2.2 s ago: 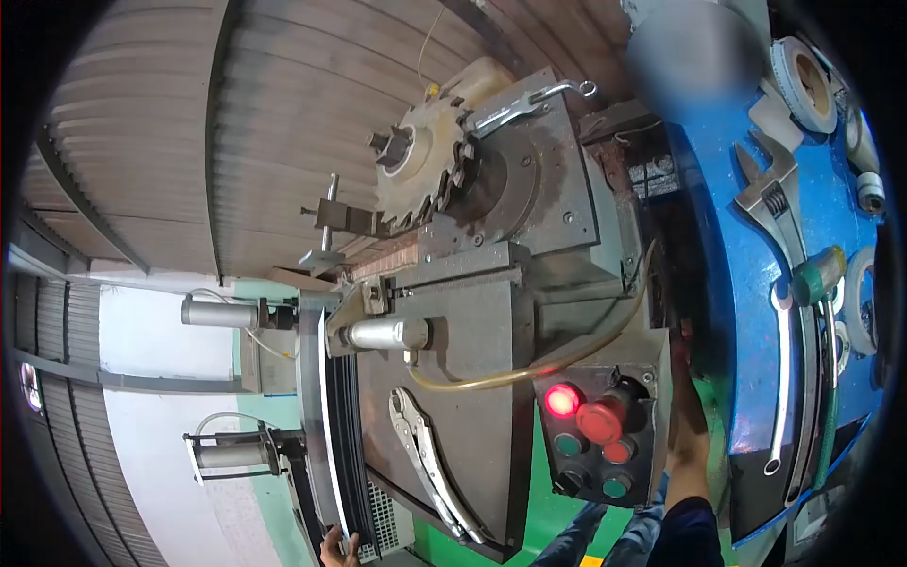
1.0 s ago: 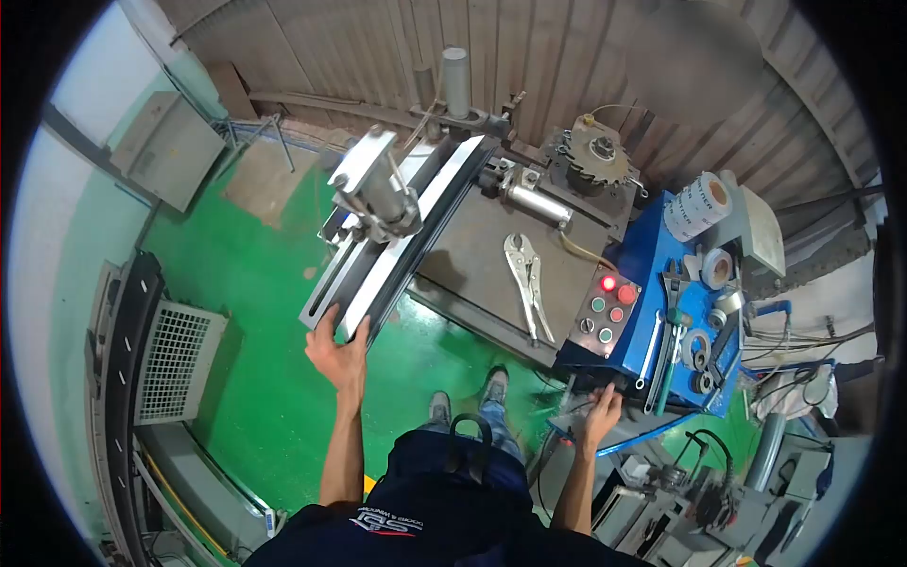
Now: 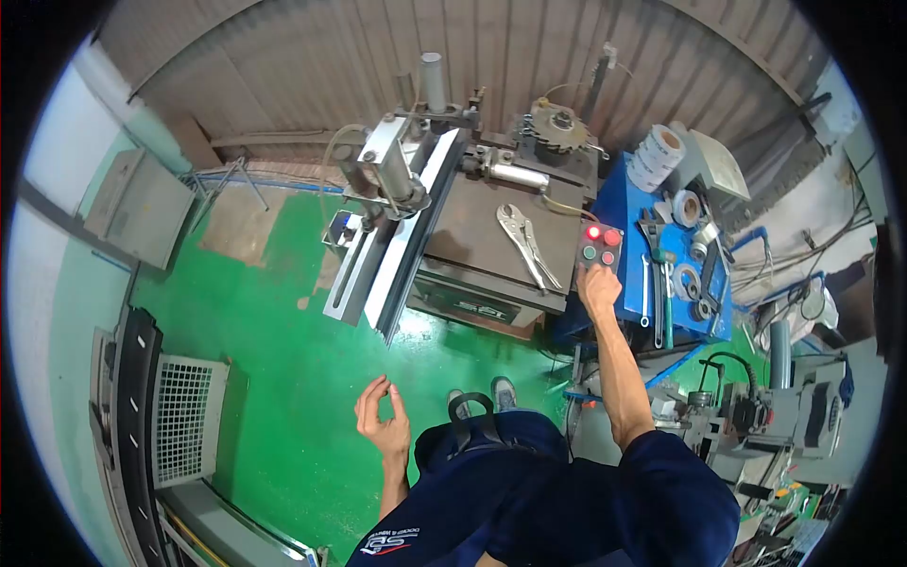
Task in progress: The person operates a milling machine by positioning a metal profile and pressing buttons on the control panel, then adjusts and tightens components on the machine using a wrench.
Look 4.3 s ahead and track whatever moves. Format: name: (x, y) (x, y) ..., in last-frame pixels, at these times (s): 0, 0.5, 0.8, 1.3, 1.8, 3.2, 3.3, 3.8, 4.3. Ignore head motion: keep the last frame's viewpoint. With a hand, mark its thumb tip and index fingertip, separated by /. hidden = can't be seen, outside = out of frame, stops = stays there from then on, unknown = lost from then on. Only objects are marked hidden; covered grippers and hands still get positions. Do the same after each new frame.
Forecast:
left hand: (392, 389)/(388, 384) (399, 402)/(397, 399) (407, 401)/(404, 396) (410, 399)/(407, 394) (413, 396)/(410, 391) (415, 386)/(410, 375) (404, 368)/(395, 355) (457, 397)/(451, 380) (450, 399)/(445, 384)

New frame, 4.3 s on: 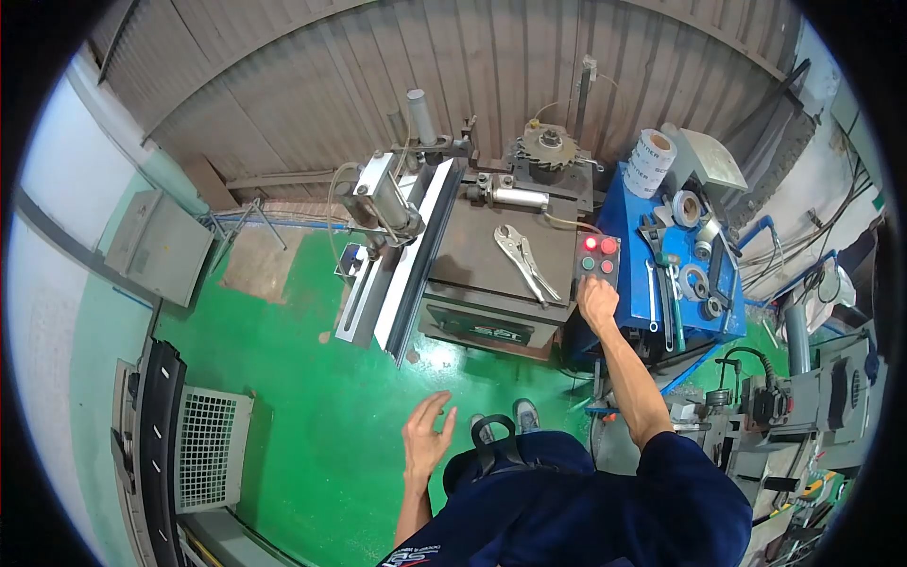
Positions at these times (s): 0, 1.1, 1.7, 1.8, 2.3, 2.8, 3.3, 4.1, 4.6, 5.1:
left hand: (456, 412)/(450, 397) (416, 337)/(388, 322) (414, 332)/(392, 330) (416, 332)/(393, 332) (397, 325)/(383, 318) (394, 322)/(381, 317) (395, 322)/(382, 309) (279, 333)/(279, 330) (290, 344)/(291, 341) (296, 349)/(297, 345)
right hand: (583, 278)/(590, 288) (583, 275)/(588, 290) (587, 275)/(580, 289) (586, 275)/(580, 289) (570, 346)/(576, 358) (581, 386)/(590, 392) (430, 356)/(443, 356) (383, 313)/(430, 326) (380, 310)/(407, 310) (379, 311)/(402, 308)

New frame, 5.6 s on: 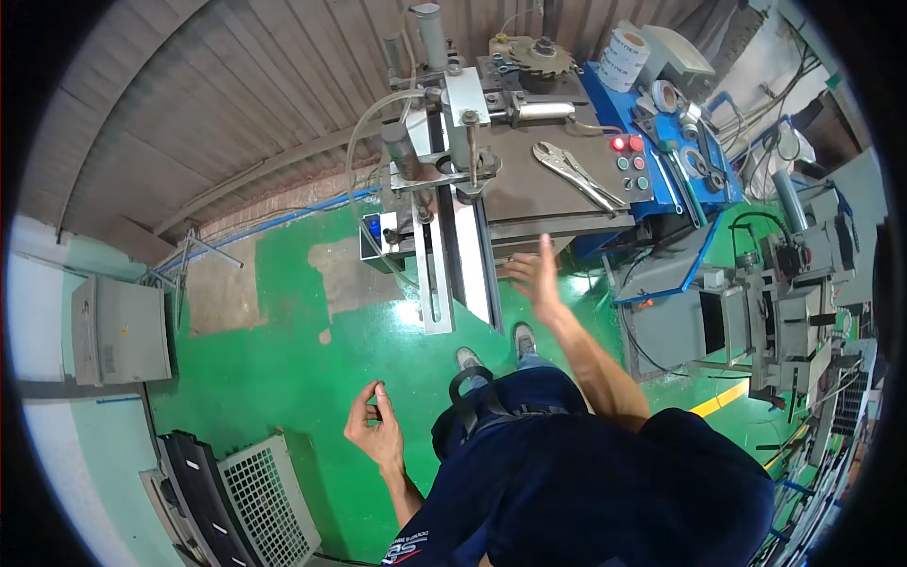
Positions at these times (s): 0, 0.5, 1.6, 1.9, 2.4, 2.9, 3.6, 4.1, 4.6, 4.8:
black metal profile with white strip: (465, 206) (465, 206) (465, 198) (461, 206) (467, 185) (450, 196) (445, 197) stops
left hand: (379, 388)/(375, 383) (373, 399)/(368, 394) (449, 358)/(445, 348) (483, 333)/(478, 309) (487, 279)/(409, 258) (472, 286)/(408, 257) (469, 289)/(401, 263) (468, 290)/(401, 263) stops
right hand: (528, 240)/(503, 259) (556, 232)/(520, 245) (484, 247)/(482, 278) (480, 250)/(473, 274) (557, 283)/(553, 303) (640, 213)/(634, 220) (628, 185)/(637, 180) (629, 186)/(635, 182) (637, 190)/(635, 179) (637, 191)/(634, 177)

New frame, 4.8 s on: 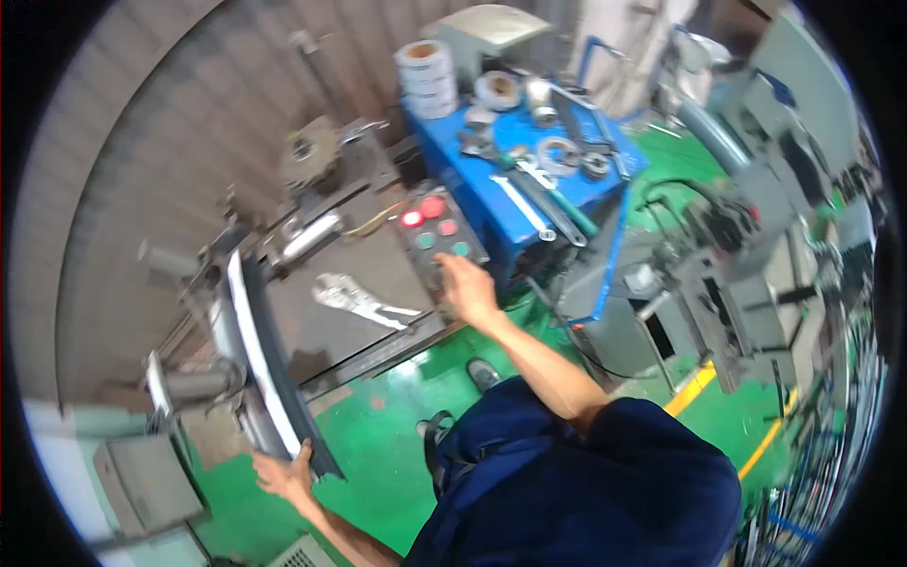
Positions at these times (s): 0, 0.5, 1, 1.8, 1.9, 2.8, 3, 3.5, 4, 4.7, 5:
right hand: (448, 270)/(439, 256) (444, 268)/(436, 257) (444, 269)/(436, 257) (442, 269)/(438, 259) (443, 270)/(438, 259) (445, 271)/(442, 260) (443, 271)/(441, 260) (427, 261)/(449, 255) stops

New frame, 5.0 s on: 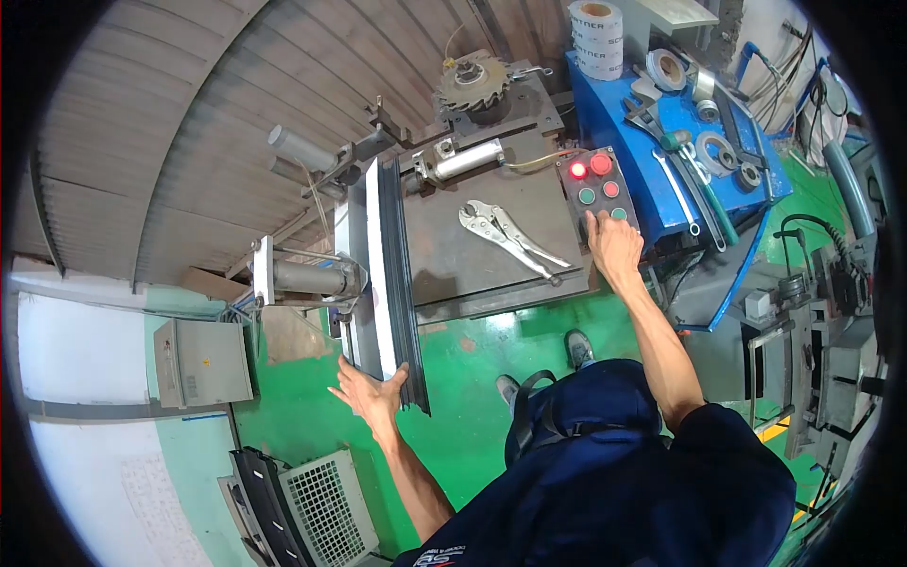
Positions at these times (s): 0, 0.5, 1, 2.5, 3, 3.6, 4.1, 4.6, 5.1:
black metal profile with white strip: (390, 283) (390, 284) hidden (392, 282) (389, 280) (383, 280) (388, 263) stops
silver combination wrench: (676, 190) (676, 190) (676, 190) (676, 190) (676, 190) (676, 190) (676, 190) (682, 178) (561, 111)
right hand: (588, 213)/(601, 226) (591, 211)/(600, 228) (590, 224)/(603, 220) (595, 227)/(592, 216) (601, 257)/(604, 243) (655, 245)/(664, 234) (689, 232)/(689, 212) (708, 203)/(704, 198) (592, 105)/(592, 112)

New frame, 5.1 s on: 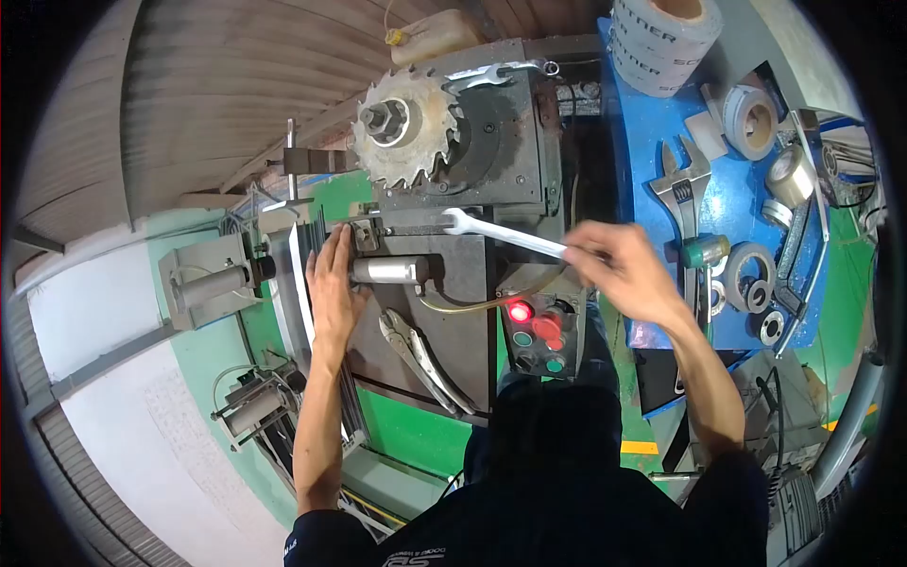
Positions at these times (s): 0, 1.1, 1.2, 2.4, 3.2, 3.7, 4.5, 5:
silver combination wrench: (517, 238) (431, 210) (428, 208) (430, 249) (427, 219) (424, 216) (636, 354) (590, 309)
left hand: (362, 290)/(345, 225) (342, 290)/(339, 228) (340, 288)/(339, 228) (346, 287)/(341, 230) (347, 290)/(338, 235) (342, 290)/(334, 239) (517, 395)/(512, 379) (507, 473)/(507, 456)
right hand: (569, 254)/(569, 254) (454, 197)/(458, 203) (448, 196)/(455, 202) (447, 259)/(456, 257) (450, 217)/(462, 223) (446, 218)/(452, 222) (623, 383)/(631, 401) (587, 311)/(588, 316)

